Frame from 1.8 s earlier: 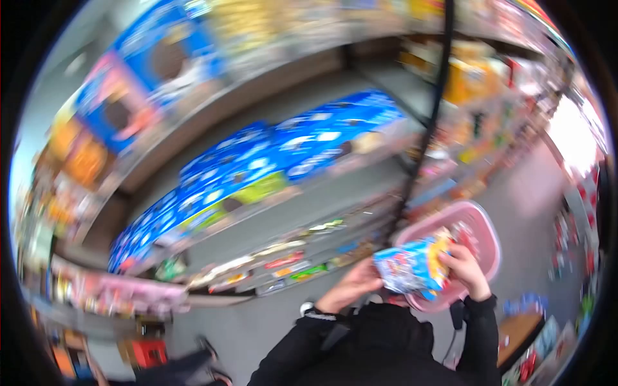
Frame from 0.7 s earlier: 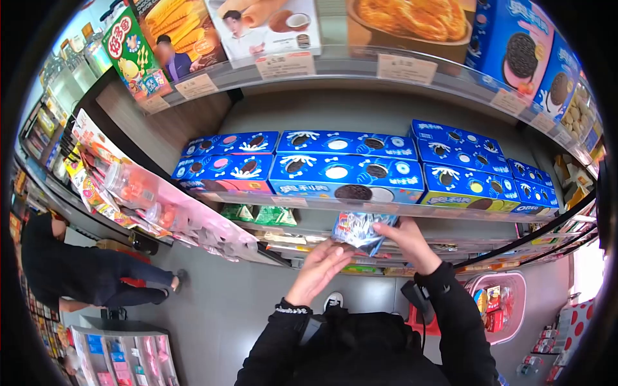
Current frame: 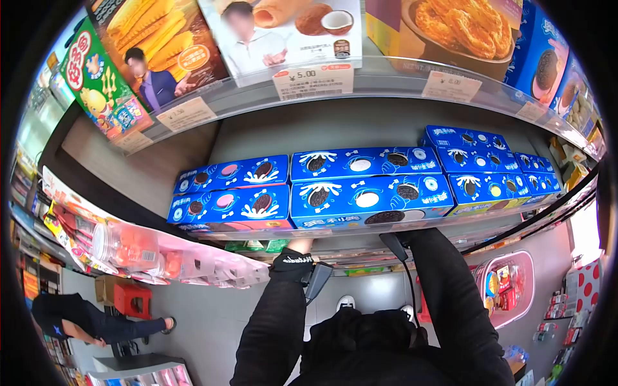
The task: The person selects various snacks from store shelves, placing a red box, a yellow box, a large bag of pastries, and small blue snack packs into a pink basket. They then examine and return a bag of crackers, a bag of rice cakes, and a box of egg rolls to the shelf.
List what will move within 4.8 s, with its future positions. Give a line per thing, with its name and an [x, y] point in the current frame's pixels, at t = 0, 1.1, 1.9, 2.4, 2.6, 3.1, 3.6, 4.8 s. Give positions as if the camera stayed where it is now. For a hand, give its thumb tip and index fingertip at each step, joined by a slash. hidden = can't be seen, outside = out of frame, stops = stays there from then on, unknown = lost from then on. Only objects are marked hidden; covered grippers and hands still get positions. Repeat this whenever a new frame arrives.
blue and yellow snack pouch: hidden [518, 303] [487, 306] [521, 288] [522, 286] [437, 266] [367, 237] hidden
left hand: [308, 221]/[305, 211] [429, 273]/[432, 264] [490, 293]/[488, 287] [507, 295]/[507, 274] [502, 306]/[509, 272] [408, 271]/[401, 255] [340, 228]/[334, 214] [431, 281]/[432, 270]
right hand: [364, 218]/[353, 200] [486, 280]/[487, 267] [491, 305]/[490, 306] [534, 285]/[533, 283] [528, 281]/[527, 278] [435, 277]/[425, 251] [356, 225]/[359, 204] [485, 285]/[486, 277]

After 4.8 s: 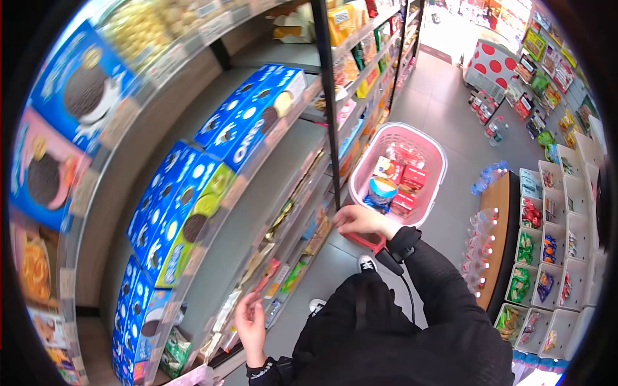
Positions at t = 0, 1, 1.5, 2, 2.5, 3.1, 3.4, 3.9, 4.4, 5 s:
blue and yellow snack pouch: [380, 191] [379, 190] [379, 183] [294, 281] [204, 328] [188, 327] [189, 332] [186, 327] stops
left hand: [258, 304]/[252, 294] [340, 256]/[334, 248] [363, 227]/[334, 211] [297, 301]/[272, 282] [210, 348]/[186, 341] [185, 344]/[166, 343] [185, 353]/[161, 355] [239, 328]/[237, 321] [316, 252]/[314, 244] [338, 235]/[333, 229]
right hand: [340, 231]/[336, 221] [392, 185]/[392, 187] [405, 165]/[407, 165] [318, 265]/[297, 254] [211, 340]/[190, 316] [191, 331]/[178, 312] [195, 333]/[183, 312] [298, 263]/[293, 253] [407, 190]/[410, 177] [418, 183]/[420, 171]

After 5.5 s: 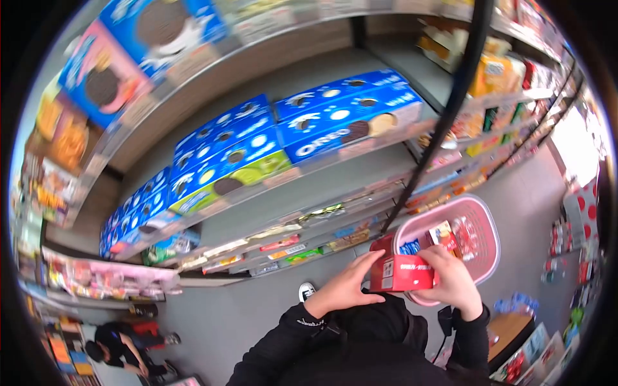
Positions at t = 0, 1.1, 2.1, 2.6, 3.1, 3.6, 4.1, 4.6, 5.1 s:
red snack box: [402, 273] [213, 223] hidden hidden hidden hidden hidden hidden hidden
red snack box: [442, 235] [442, 235] [442, 235] [442, 235] [441, 236] [436, 250] [332, 275] [215, 230] [208, 225]
left hand: [381, 296]/[380, 251] [207, 232]/[200, 218] [255, 264]/[260, 254] [314, 276]/[317, 267] [327, 285]/[330, 276] [361, 269]/[362, 259] [321, 287]/[316, 256] [209, 242]/[206, 229] [204, 235]/[194, 218]
right hand: [419, 289]/[423, 255] [215, 214]/[215, 203] [362, 267]/[367, 255] [432, 254]/[438, 258] [439, 245]/[437, 247] [448, 257]/[447, 253] [350, 279]/[346, 241] [231, 240]/[230, 210] [216, 221]/[218, 208]

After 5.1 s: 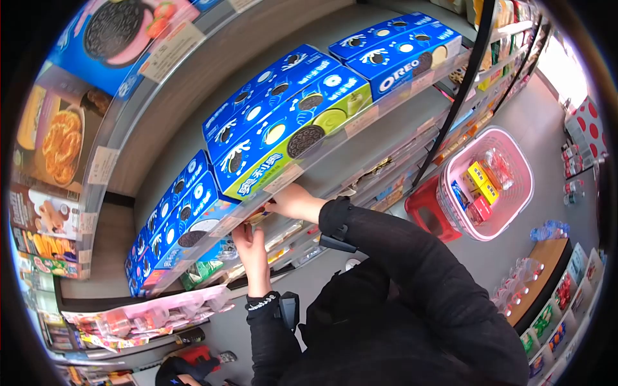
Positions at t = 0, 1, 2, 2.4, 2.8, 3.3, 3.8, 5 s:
red snack box: [257, 216] [253, 203] [253, 203] [253, 203] [253, 203] [253, 203] [253, 203] hidden
red snack box: [479, 209] [479, 209] [473, 208] [482, 204] [497, 184] [431, 224] [321, 241] [254, 227]
left hand: [258, 228]/[240, 212] [413, 215]/[413, 207] [422, 248]/[420, 240] [428, 250]/[426, 242] [467, 227]/[457, 209] [416, 247]/[401, 222] [313, 276]/[308, 250] [259, 265]/[232, 247]
right hand: [268, 208]/[265, 193] [483, 204]/[485, 200] [473, 213]/[477, 200] [482, 208]/[491, 196] [517, 193]/[511, 164] [475, 237]/[460, 183] [347, 263]/[327, 219] [275, 233]/[259, 204]

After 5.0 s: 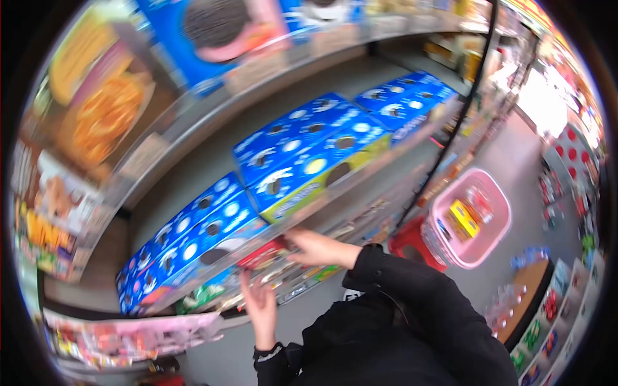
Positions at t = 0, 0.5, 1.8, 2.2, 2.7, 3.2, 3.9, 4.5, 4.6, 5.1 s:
yellow snack box: [468, 228] [468, 228] [466, 227] [465, 207] [358, 214] [336, 223] hidden hidden hidden [337, 192]
left hand: [269, 290]/[242, 272] [336, 269]/[336, 261] [415, 259]/[411, 254] [424, 251]/[414, 231] [352, 244]/[326, 217] [322, 246]/[299, 223] [309, 233]/[290, 221] [334, 236]/[323, 222] [353, 234]/[350, 224] [415, 232]/[415, 225]
right hand: [291, 259]/[277, 230] [432, 226]/[429, 215] [470, 236]/[474, 226] [486, 218]/[481, 197] [392, 219]/[374, 184] [366, 228]/[347, 196] [313, 198]/[307, 186] [366, 207]/[357, 186] [402, 197]/[394, 183] [463, 230]/[467, 222]

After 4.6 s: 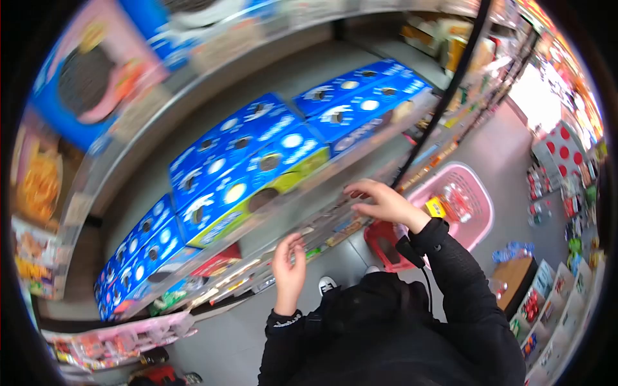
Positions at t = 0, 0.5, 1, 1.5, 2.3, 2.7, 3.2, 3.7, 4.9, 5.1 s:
yellow snack box: [436, 207] [436, 207] [433, 208] [437, 213] [318, 241] [264, 245] [249, 241] [247, 234] stops
clear bag of red-wrapped pastries: [456, 202] [456, 202] [456, 202] [456, 202] [456, 202] [456, 202] [456, 202] [456, 202] [464, 194] [474, 196]
left hand: [300, 247]/[298, 236] [375, 241]/[376, 233] [377, 264]/[378, 257] [387, 254]/[387, 248] [305, 269]/[279, 246] [264, 272]/[236, 256] [257, 279]/[228, 258] [303, 264]/[306, 254] [406, 237]/[404, 228] [436, 233]/[431, 202]
right hand: [356, 208]/[348, 191] [438, 230]/[443, 221] [432, 220]/[445, 207] [439, 222]/[447, 213] [361, 254]/[342, 219] [286, 254]/[261, 226] [263, 245]/[256, 220] [393, 226]/[390, 216] [497, 189]/[494, 182] [518, 195]/[514, 188]

